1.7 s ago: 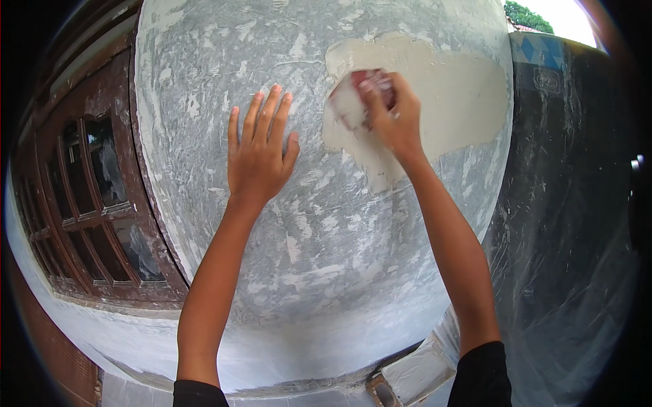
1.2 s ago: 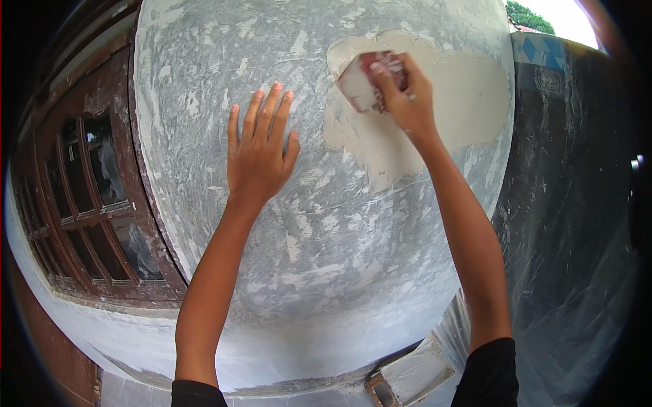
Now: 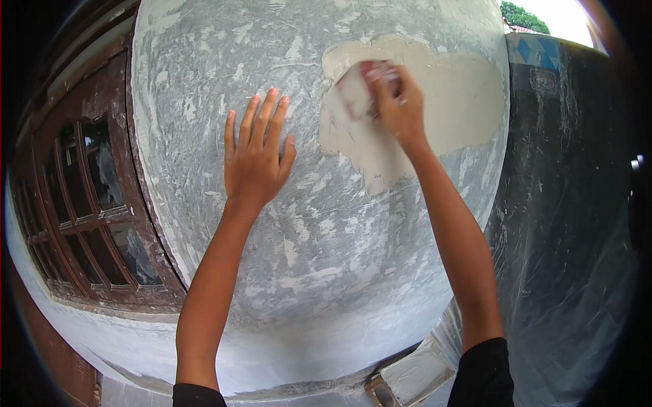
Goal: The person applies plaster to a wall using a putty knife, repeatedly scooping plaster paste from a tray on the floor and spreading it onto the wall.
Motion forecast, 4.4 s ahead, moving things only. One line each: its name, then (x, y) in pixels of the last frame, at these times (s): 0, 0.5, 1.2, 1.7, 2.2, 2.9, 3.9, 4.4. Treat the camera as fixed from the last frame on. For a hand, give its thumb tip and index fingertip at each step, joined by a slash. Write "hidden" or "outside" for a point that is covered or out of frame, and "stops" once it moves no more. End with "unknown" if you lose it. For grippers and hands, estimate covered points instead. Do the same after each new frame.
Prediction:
red plastic putty knife: (366, 90) (417, 71) (351, 103) (391, 90) (427, 99) (359, 102) (412, 84) (400, 90)
right hand: (376, 75)/(382, 72) (413, 57)/(410, 59) (358, 98)/(361, 87) (397, 81)/(400, 78) (430, 87)/(427, 87) (375, 87)/(378, 81) (415, 68)/(417, 69) (410, 78)/(417, 76)

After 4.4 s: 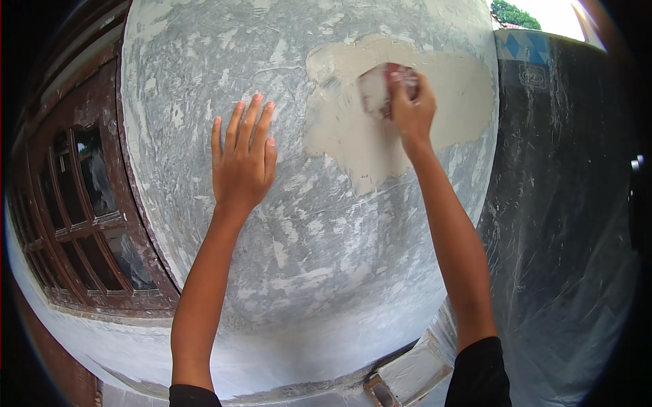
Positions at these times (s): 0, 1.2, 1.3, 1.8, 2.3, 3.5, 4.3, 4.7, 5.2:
red plastic putty knife: (386, 90) (384, 92) (395, 89) (390, 93) (397, 86) (401, 83) (404, 85) (381, 93) (399, 84)

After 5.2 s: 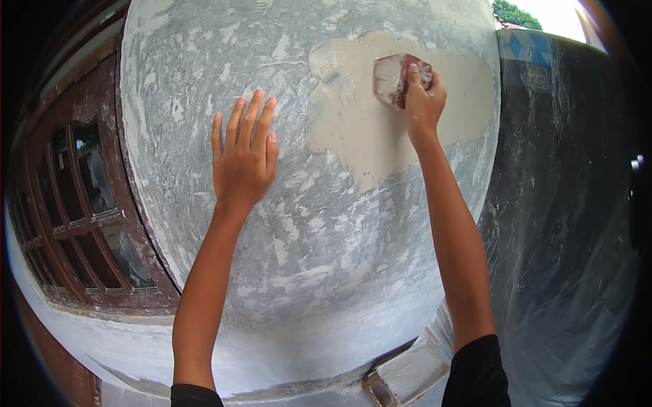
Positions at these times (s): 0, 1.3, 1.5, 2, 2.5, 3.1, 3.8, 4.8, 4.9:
red plastic putty knife: (401, 80) (374, 87) (400, 77) (406, 82) (405, 84) (381, 104) (424, 95) (402, 101) (344, 110)
right hand: (400, 67)/(404, 68) (390, 71)/(395, 67) (403, 63)/(402, 64) (408, 71)/(410, 72) (411, 74)/(412, 73) (406, 90)/(406, 88) (421, 82)/(419, 84) (400, 89)/(401, 91) (366, 90)/(371, 80)

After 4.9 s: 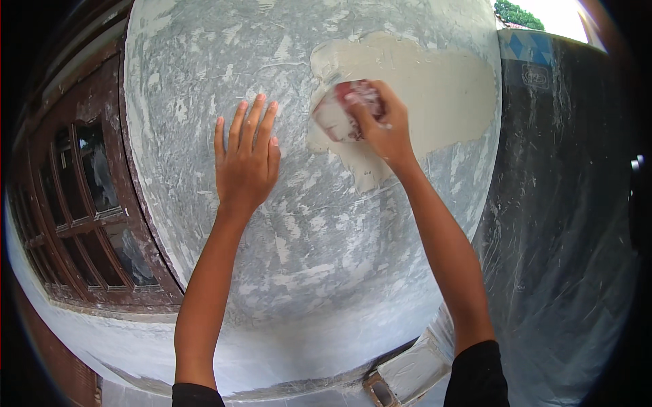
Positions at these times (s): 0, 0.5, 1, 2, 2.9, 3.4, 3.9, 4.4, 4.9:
red plastic putty knife: (346, 110) (380, 74) (371, 70) (353, 83) (365, 73) (351, 101) (352, 137) (476, 164) (432, 324)
right hand: (368, 90)/(373, 80) (380, 61)/(388, 60) (374, 56)/(380, 54) (368, 62)/(373, 59) (382, 61)/(390, 57) (369, 85)/(377, 79) (367, 126)/(371, 116) (489, 160)/(489, 161) (441, 321)/(440, 318)

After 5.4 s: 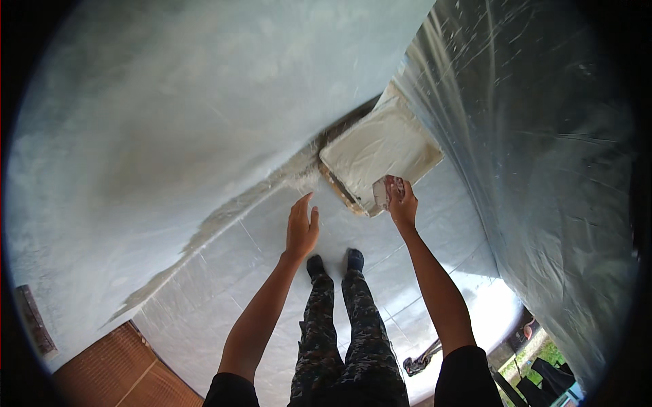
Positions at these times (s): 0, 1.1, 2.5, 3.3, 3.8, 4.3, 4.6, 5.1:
red plastic putty knife: (387, 191) (361, 185) hidden hidden hidden hidden hidden hidden
left hand: (314, 209)/(310, 192) (351, 209)/(345, 191) unknown
right hand: (392, 184)/(398, 180) (363, 181)/(364, 176) unknown

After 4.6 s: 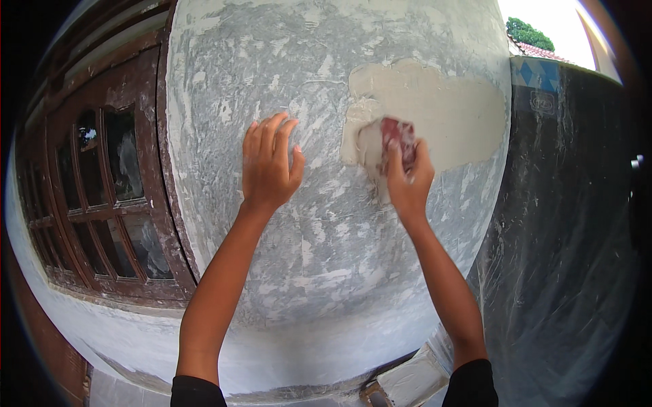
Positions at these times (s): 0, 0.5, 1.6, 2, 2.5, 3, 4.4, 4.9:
red plastic putty knife: (386, 144) (398, 114) (395, 110) (394, 108) (402, 105) (401, 102) (388, 108) (407, 108)
right hand: (390, 145)/(394, 150) (406, 101)/(409, 104) (401, 99)/(408, 99) (403, 93)/(407, 95) (413, 90)/(415, 91) (407, 88)/(410, 92) (404, 92)/(406, 91) (418, 98)/(418, 98)

